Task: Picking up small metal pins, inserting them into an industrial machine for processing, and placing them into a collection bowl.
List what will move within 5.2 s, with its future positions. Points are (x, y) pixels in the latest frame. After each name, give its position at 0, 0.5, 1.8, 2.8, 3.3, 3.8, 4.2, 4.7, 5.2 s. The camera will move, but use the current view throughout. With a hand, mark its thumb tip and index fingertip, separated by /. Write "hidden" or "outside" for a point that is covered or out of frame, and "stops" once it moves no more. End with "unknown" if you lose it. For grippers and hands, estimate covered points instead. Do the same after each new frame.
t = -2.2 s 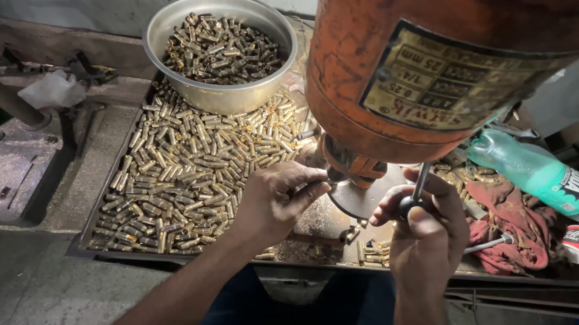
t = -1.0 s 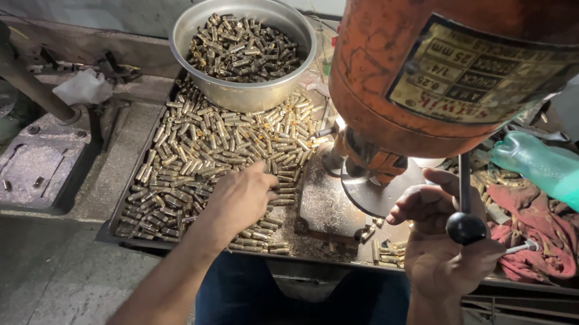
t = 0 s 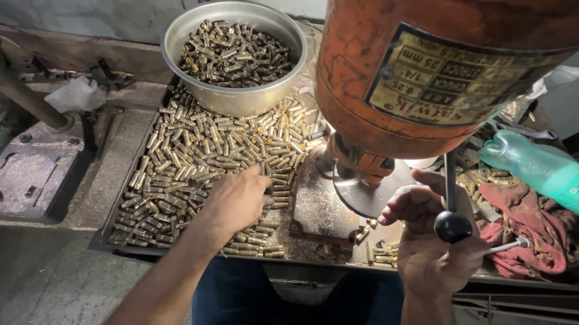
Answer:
drill press lever with black knob: (452, 220) (454, 223) (425, 212) (454, 219) (451, 220) (452, 221) (451, 223) (430, 215) (431, 216)
small brass pin: hidden (310, 182) (333, 184) hidden hidden hidden hidden hidden hidden
small brass pin: hidden hidden hidden hidden hidden (323, 177) (333, 181) stops
left hand: (272, 202)/(261, 192) (310, 183)/(307, 181) (331, 191)/(331, 177) (284, 200)/(283, 194) (272, 195)/(268, 195) (318, 178)/(319, 175) (330, 188)/(331, 175) (332, 191)/(331, 176) (332, 193)/(332, 180)
right hand: (494, 249)/(419, 180) (507, 263)/(416, 180) (435, 217)/(419, 183) (492, 249)/(421, 171) (490, 249)/(420, 174) (496, 251)/(420, 173) (500, 261)/(416, 173) (443, 218)/(418, 182) (451, 219)/(418, 183)

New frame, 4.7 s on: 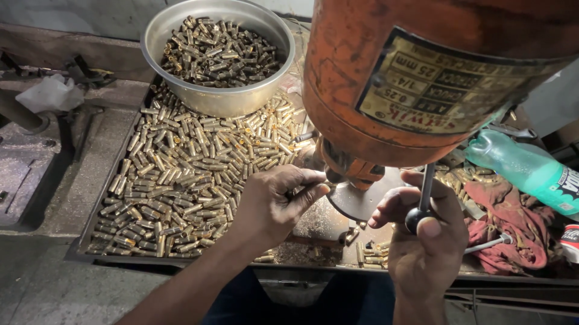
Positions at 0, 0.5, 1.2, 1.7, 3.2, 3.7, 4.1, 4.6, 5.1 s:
drill press lever with black knob: (421, 216) (422, 216) (446, 229) (447, 227) (447, 235) (424, 230) (413, 211) (433, 230) (430, 229)
left hand: (323, 192)/(322, 177) (323, 194)/(323, 181) (223, 19)/(219, 15) (247, 79)/(241, 84) (309, 198)/(311, 186) (318, 198)/(316, 186) (317, 199)/(316, 186) (317, 199)/(320, 186) (272, 194)/(273, 189)
right hand: (434, 219)/(409, 182) (442, 220)/(408, 183) (487, 258)/(411, 185) (473, 236)/(415, 182) (519, 232)/(411, 164) (431, 234)/(398, 164) (390, 223)/(389, 165) (501, 250)/(402, 190) (489, 244)/(401, 190)

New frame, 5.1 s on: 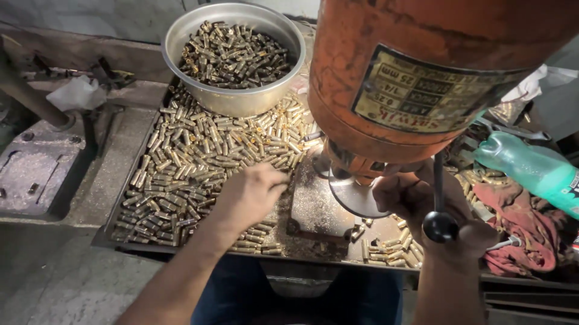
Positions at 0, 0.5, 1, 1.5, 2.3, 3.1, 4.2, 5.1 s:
drill press lever with black knob: (440, 220) (445, 225) (444, 226) (432, 225) (434, 224) (423, 211) (442, 225) (442, 229)
left hand: (285, 186)/(286, 181) (274, 191)/(277, 192) (316, 190)/(317, 180) (327, 192)/(325, 178) (330, 192)/(328, 179) (328, 193)/(327, 178) (283, 191)/(280, 187) (326, 191)/(327, 178)
right hand: (499, 235)/(412, 183) (501, 234)/(400, 165) (517, 253)/(394, 187) (445, 232)/(394, 187) (449, 231)/(401, 169) (420, 220)/(409, 180) (477, 230)/(407, 176) (514, 262)/(391, 191)

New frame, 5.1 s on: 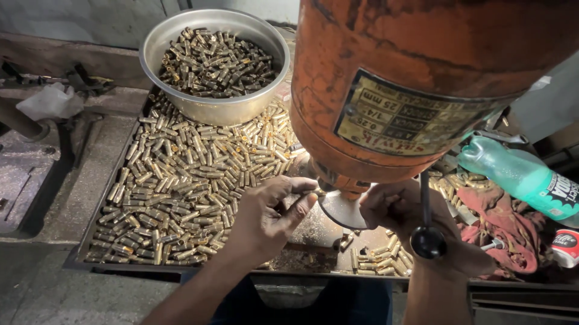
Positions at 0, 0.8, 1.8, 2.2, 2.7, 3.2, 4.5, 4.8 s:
drill press lever with black knob: (427, 236) (406, 224) (427, 233) stops
small brass pin: hidden hidden hidden hidden hidden (316, 194) (318, 196) (295, 171)
left hand: (313, 200)/(313, 187) (314, 204)/(314, 189) (257, 163)/(267, 168) (266, 187)/(268, 180) (275, 193)/(265, 189) (312, 201)/(314, 188) (317, 204)/(316, 190) (288, 179)/(294, 176)
right hand: (496, 268)/(377, 197) (404, 234)/(379, 187) (481, 253)/(384, 184) (468, 239)/(383, 192) (460, 245)/(386, 187) (461, 246)/(381, 194) (455, 248)/(379, 190) (457, 246)/(379, 189)

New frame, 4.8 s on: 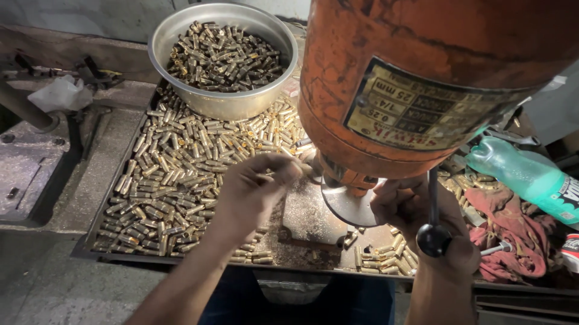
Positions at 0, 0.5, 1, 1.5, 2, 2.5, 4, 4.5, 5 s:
drill press lever with black knob: (433, 234) (430, 233) (432, 234) (434, 235) (430, 234) (413, 224) (432, 231) stops
small brass pin: hidden hidden hidden (310, 185) (323, 190) (324, 192) hidden hidden hidden
left hand: (294, 175)/(300, 172) (271, 179)/(273, 177) (263, 185)/(268, 183) (307, 191)/(303, 182) (321, 198)/(319, 182) (323, 200)/(320, 187) (272, 195)/(273, 188) (261, 183)/(264, 186) (308, 195)/(313, 180)
right hand: (465, 244)/(386, 187) (460, 243)/(390, 184) (461, 244)/(386, 188) (466, 244)/(390, 183) (452, 239)/(386, 186) (411, 233)/(385, 190) (458, 241)/(387, 183) (457, 246)/(384, 188) (459, 246)/(388, 184)

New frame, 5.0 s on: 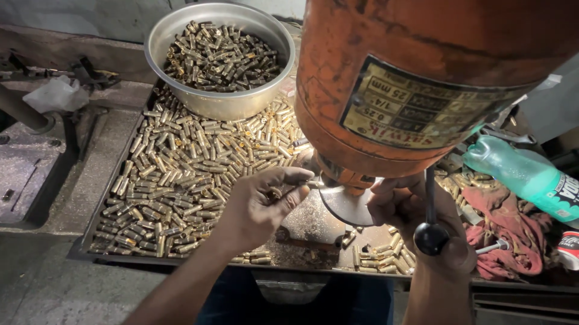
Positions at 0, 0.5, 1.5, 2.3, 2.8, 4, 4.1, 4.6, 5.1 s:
drill press lever with black knob: (431, 232) (427, 233) (430, 233) (426, 228) (427, 228) (409, 220) (407, 218) (427, 231) (434, 225)
small brass pin: hidden hidden hidden hidden (269, 166) (320, 189) (320, 190) (320, 189) hidden
left hand: (306, 194)/(310, 179) (319, 198)/(317, 185) (316, 197)/(320, 186) (241, 177)/(243, 169) (271, 172)/(268, 167) (316, 197)/(317, 187) (316, 197)/(317, 187) (316, 197)/(317, 185) (258, 149)/(262, 155)
right hand: (456, 244)/(385, 182) (448, 239)/(386, 182) (462, 241)/(380, 187) (455, 239)/(381, 184) (456, 240)/(380, 186) (407, 233)/(380, 183) (399, 228)/(380, 185) (467, 246)/(383, 183) (528, 235)/(398, 180)

